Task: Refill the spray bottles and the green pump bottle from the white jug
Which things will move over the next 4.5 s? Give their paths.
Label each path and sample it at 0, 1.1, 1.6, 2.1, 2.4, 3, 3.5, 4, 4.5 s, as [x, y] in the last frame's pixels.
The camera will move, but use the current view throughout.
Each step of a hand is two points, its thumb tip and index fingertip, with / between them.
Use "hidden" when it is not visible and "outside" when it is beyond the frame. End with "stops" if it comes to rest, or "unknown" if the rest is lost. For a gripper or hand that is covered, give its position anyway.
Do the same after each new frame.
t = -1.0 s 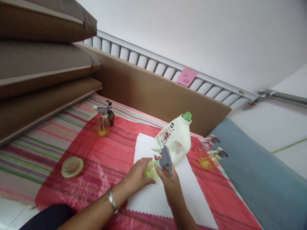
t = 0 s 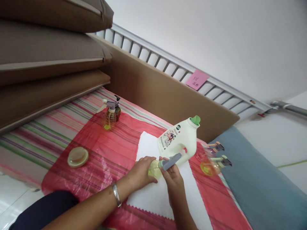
yellow spray bottle: [154, 170] [155, 171] [157, 172] [154, 173] [153, 173] [154, 173] [154, 174] [160, 173] [213, 196]
grey trigger spray head: [171, 162] [169, 162] [169, 160] [168, 161] [168, 161] [169, 159] [168, 160] [177, 162] [253, 187]
left hand: [157, 183]/[157, 158] [157, 181]/[156, 156] [167, 169]/[166, 159] [167, 174]/[167, 157] [167, 175]/[168, 161] [166, 170]/[165, 160] [166, 169]/[166, 160] [165, 169]/[166, 160] [160, 163]/[159, 153]
right hand: [163, 165]/[164, 158] [173, 162]/[167, 154] [172, 161]/[167, 155] [171, 162]/[166, 156] [171, 163]/[165, 156] [172, 161]/[166, 156] [170, 161]/[165, 155] [172, 164]/[166, 157] [236, 177]/[228, 170]

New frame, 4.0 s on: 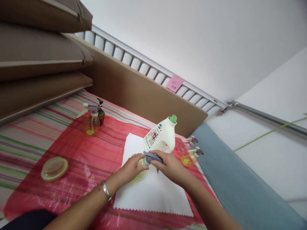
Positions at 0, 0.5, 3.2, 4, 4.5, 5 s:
yellow spray bottle: [141, 171] [175, 179] hidden [200, 171] stops
grey trigger spray head: [153, 157] [199, 166] hidden [209, 163] stops
yellow spray bottle: [93, 124] [93, 124] [93, 124] [114, 134] [138, 179] [138, 171]
grey trigger spray head: [92, 109] [92, 109] [92, 109] [114, 115] [148, 159] [125, 141]
left hand: [148, 167]/[149, 158] [143, 162]/[143, 153] [140, 172]/[138, 158] [135, 171]/[135, 164] [141, 176]/[143, 161] [138, 162]/[139, 151]
right hand: [153, 161]/[147, 155] [202, 163]/[197, 158] unknown

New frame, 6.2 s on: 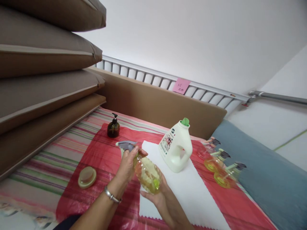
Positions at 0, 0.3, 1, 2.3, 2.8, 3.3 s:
yellow spray bottle: [148, 174] [146, 176] [160, 184] [156, 178] stops
grey trigger spray head: [127, 146] [128, 147] [121, 147] [145, 155] [144, 154] [148, 156]
white jug with green spout: [176, 147] [176, 147] [176, 147] [176, 147] [191, 148] [227, 201]
left hand: [138, 147]/[142, 153] [140, 148]/[144, 154] [129, 143]/[135, 145] [152, 157]/[160, 157] [150, 155]/[160, 154] [154, 156]/[163, 154]
right hand: [160, 179]/[154, 167] [146, 190]/[152, 166] [158, 193]/[165, 175] [188, 159]/[191, 155] [199, 148]/[200, 153] [245, 196]/[236, 190]

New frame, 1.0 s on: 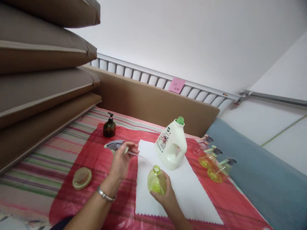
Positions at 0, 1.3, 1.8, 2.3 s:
yellow spray bottle: [157, 181] [152, 176] stops
grey trigger spray head: [117, 146] [141, 154] [140, 153] [144, 155]
white jug with green spout: [172, 144] [172, 144] [186, 145] [219, 195]
left hand: [125, 142]/[131, 144] [148, 156]/[156, 155] [147, 153]/[156, 153] [150, 154]/[160, 152]
right hand: [154, 191]/[162, 172] [183, 156]/[186, 152] [194, 146]/[195, 151] [235, 189]/[227, 185]

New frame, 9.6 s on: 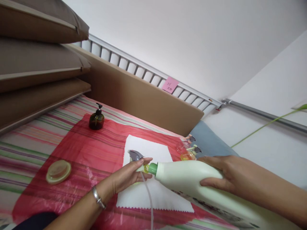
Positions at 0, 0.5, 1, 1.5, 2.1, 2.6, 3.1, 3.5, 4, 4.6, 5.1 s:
yellow spray bottle: [141, 173] [142, 173] [137, 173] [135, 170] [135, 170] [135, 170] [135, 170] [140, 167] stops
grey trigger spray head: [136, 157] [136, 157] [131, 152] [129, 150] [128, 148] [132, 157] [191, 157] [183, 135] [155, 151] [150, 157] [149, 158]
white jug with green spout: hidden hidden [192, 188] [169, 146] [159, 140] [157, 139] stops
left hand: [143, 159]/[151, 159] [143, 159]/[151, 159] [137, 154]/[146, 154] [134, 150]/[144, 151] [134, 148]/[143, 149] [142, 165]/[150, 153] [154, 194]/[152, 159] [143, 178]/[141, 155] [141, 175]/[142, 157] stops

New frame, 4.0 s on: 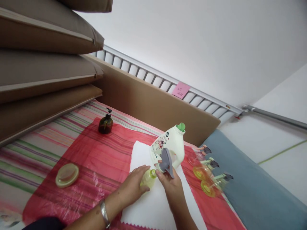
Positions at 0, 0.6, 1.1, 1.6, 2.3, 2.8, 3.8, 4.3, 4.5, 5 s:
grey trigger spray head: [166, 162] [159, 168] [158, 169] [160, 169] [160, 168] [161, 169] [159, 169] [158, 168] [155, 168] [154, 167]
left hand: [149, 188]/[150, 166] [148, 189]/[152, 167] [148, 190]/[151, 169] [147, 191]/[150, 170] [146, 189]/[149, 169] [146, 189]/[149, 169] [146, 189]/[149, 168] [146, 190]/[149, 168] [157, 187]/[154, 165] [157, 187]/[156, 166]
right hand: [157, 170]/[159, 162] [152, 174]/[153, 166] [152, 176]/[153, 167] [154, 175]/[155, 170] [154, 175]/[155, 167] [153, 175]/[154, 167] [162, 169]/[158, 162] [157, 171]/[155, 165] [157, 171]/[153, 167] [156, 171]/[152, 167]

